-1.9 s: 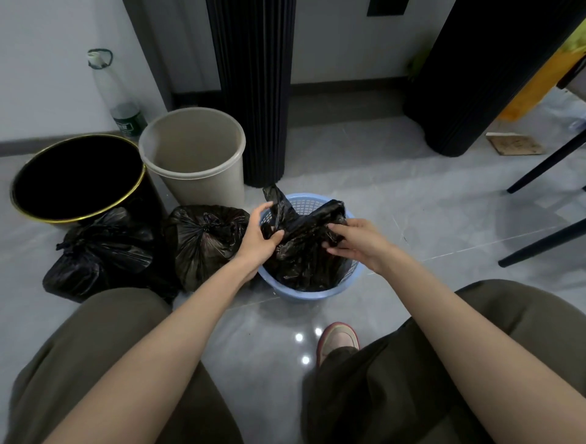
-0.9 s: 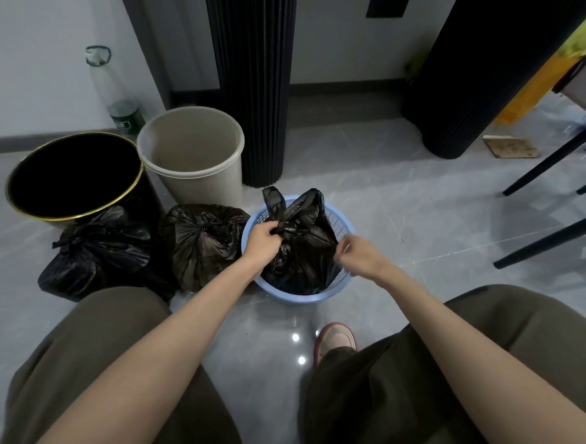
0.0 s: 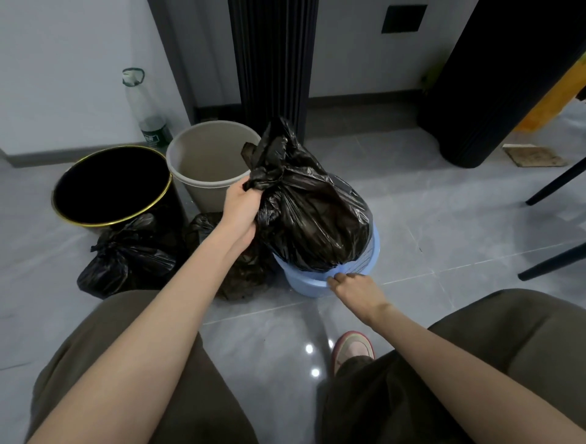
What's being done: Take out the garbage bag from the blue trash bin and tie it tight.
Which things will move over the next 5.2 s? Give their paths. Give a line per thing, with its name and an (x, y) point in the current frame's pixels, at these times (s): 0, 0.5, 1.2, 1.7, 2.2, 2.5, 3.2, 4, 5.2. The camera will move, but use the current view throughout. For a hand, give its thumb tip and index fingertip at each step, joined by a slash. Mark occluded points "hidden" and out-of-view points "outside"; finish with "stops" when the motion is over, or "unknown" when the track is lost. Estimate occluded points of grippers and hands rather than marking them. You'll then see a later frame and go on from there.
black garbage bag: (309, 211) (272, 184) (248, 233) (225, 308) (192, 376) (176, 375) (206, 350) (205, 362) (215, 377)
blue mesh trash bin: (328, 256) (347, 214) (347, 194) (345, 199) stops
left hand: (271, 178)/(276, 170) (225, 159)/(237, 147) (226, 207)/(239, 191) (196, 264)/(212, 262) (170, 343)/(190, 332) (151, 334)/(163, 313) (94, 355)/(103, 352) (116, 308)/(121, 305) (117, 308)/(129, 297)
right hand: (345, 282)/(330, 271) (349, 248)/(341, 242) (315, 221)/(314, 209) (233, 245)/(218, 235) (209, 305)/(214, 301) (168, 346)/(175, 311) (281, 270)/(275, 261) (233, 285)/(217, 286) (168, 351)/(182, 360)

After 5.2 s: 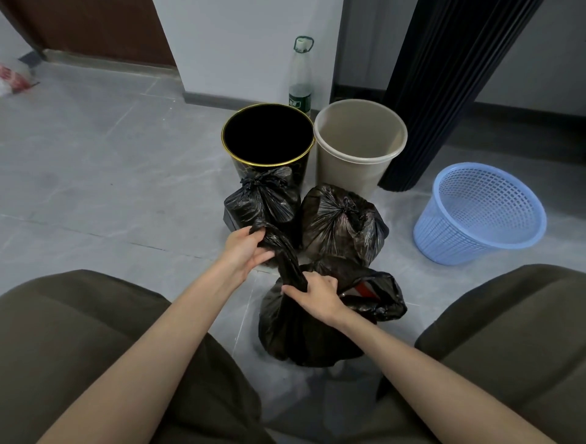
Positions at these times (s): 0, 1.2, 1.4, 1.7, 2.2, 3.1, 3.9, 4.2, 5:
black garbage bag: (318, 320) (319, 325) (320, 326) (320, 328) (328, 318) (325, 318) (320, 316) (313, 306) (317, 301)
left hand: (265, 232)/(274, 227) (296, 251)/(308, 262) (292, 272)/(274, 282) (318, 260)/(323, 275) (297, 257)/(285, 254) (263, 250)/(266, 250) (298, 222)/(293, 235) (292, 221)/(292, 230) (315, 307)/(311, 235)
right hand: (284, 283)/(291, 295) (303, 283)/(308, 284) (307, 285)/(310, 284) (307, 281)/(308, 271) (315, 274)/(318, 275) (316, 273)/(318, 275) (304, 282)/(308, 278) (317, 291)/(326, 246) (370, 235)/(363, 234)

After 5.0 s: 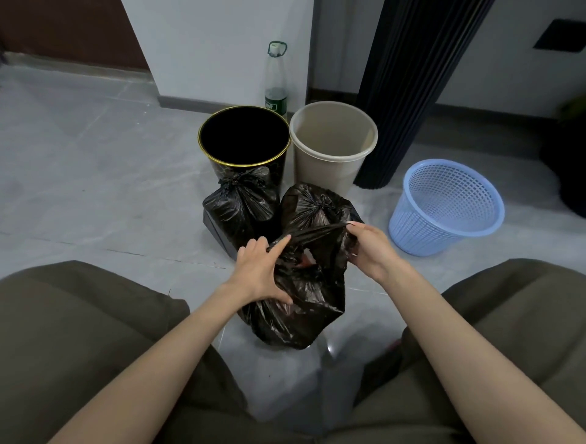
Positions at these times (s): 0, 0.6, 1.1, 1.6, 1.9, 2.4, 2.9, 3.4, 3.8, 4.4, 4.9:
black garbage bag: (298, 293) (287, 298) (288, 301) (288, 294) (277, 297) (278, 300) (289, 294) (280, 291) (284, 293) (277, 283) (271, 293)
left hand: (296, 299)/(289, 230) (299, 287)/(296, 225) (327, 271)/(302, 221) (301, 260)/(288, 254) (294, 257)/(287, 259) (295, 262)/(285, 261) (304, 269)/(290, 260) (294, 281)/(286, 242) (323, 289)/(304, 251) (302, 255)/(292, 256) (294, 254)/(291, 251)
right hand: (344, 227)/(338, 227) (332, 229)/(320, 237) (306, 236)/(304, 252) (344, 215)/(331, 214) (347, 223)/(341, 226) (301, 242)/(301, 247) (318, 232)/(335, 241) (332, 249)/(324, 252) (315, 243)/(304, 251) (344, 241)/(338, 238) (320, 252)/(324, 255)

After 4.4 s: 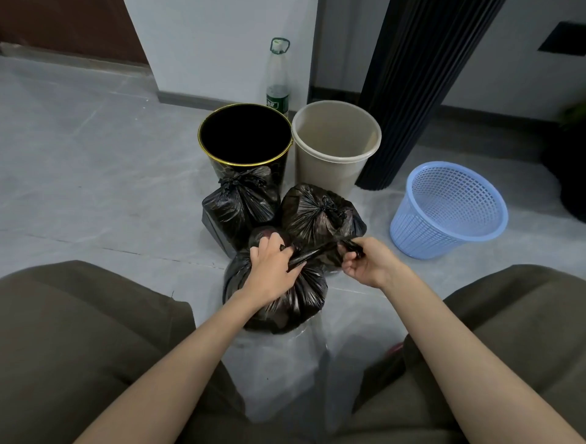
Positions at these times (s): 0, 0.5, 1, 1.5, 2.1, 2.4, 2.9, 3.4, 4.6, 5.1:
black garbage bag: (277, 287) (272, 297) (275, 292) (276, 287) (273, 292) (268, 285) (276, 289) (285, 302) (306, 315) (302, 311)
left hand: (304, 258)/(293, 259) (295, 257)/(292, 254) (302, 256)/(296, 254) (301, 256)/(300, 255) (295, 251)/(292, 256) (289, 250)/(289, 256) (297, 250)/(294, 255) (299, 258)/(295, 265) (286, 248)/(295, 256) (305, 243)/(315, 248)
right hand: (347, 245)/(341, 241) (322, 256)/(326, 258) (317, 241)/(306, 250) (318, 249)/(322, 275) (315, 257)/(323, 271) (318, 237)/(330, 254) (328, 245)/(335, 265) (333, 233)/(330, 239) (317, 262)/(322, 260) (303, 268)/(299, 274)

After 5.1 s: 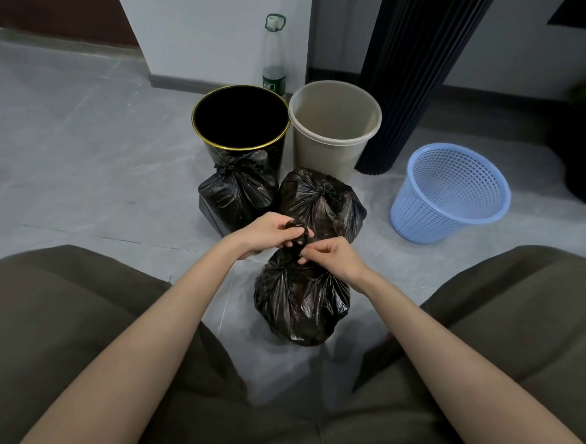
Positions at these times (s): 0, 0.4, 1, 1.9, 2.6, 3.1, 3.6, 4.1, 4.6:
left hand: (304, 227)/(313, 232) (307, 227)/(313, 226) (302, 262)/(301, 262) (296, 253)/(295, 256) (269, 248)/(271, 247) (278, 235)/(283, 234) (271, 244)/(275, 242) (270, 267)/(283, 253) (279, 239)/(271, 256)
right hand: (301, 252)/(297, 259) (297, 253)/(292, 257) (310, 242)/(305, 252) (316, 253)/(304, 242) (317, 248)/(311, 249) (332, 237)/(318, 243) (339, 262)/(335, 262) (338, 237)/(328, 245) (342, 243)/(333, 248)

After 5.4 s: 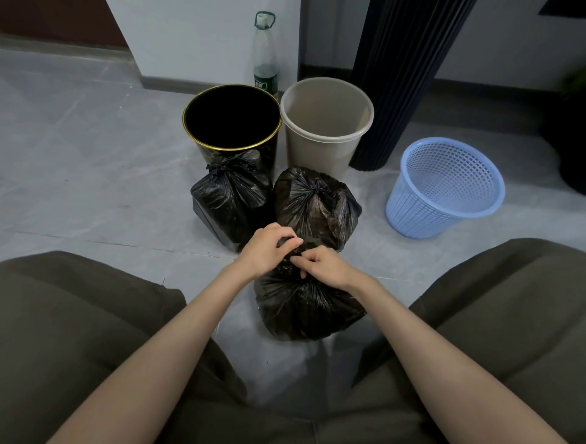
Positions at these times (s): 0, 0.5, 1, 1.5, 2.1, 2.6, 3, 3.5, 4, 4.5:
left hand: (301, 241)/(297, 247) (288, 254)/(287, 249) (281, 290)/(282, 284) (294, 270)/(292, 277) (291, 281)/(288, 285) (297, 256)/(305, 257) (299, 254)/(297, 265) (303, 269)/(303, 263) (295, 266)/(298, 264) (286, 273)/(288, 274)
right hand: (292, 257)/(303, 277) (310, 251)/(306, 258) (299, 262)/(302, 260) (298, 264)/(301, 257) (300, 277)/(312, 258) (327, 277)/(315, 269) (330, 273)/(322, 267) (325, 273)/(313, 267) (310, 269)/(315, 269) (325, 270)/(338, 271)

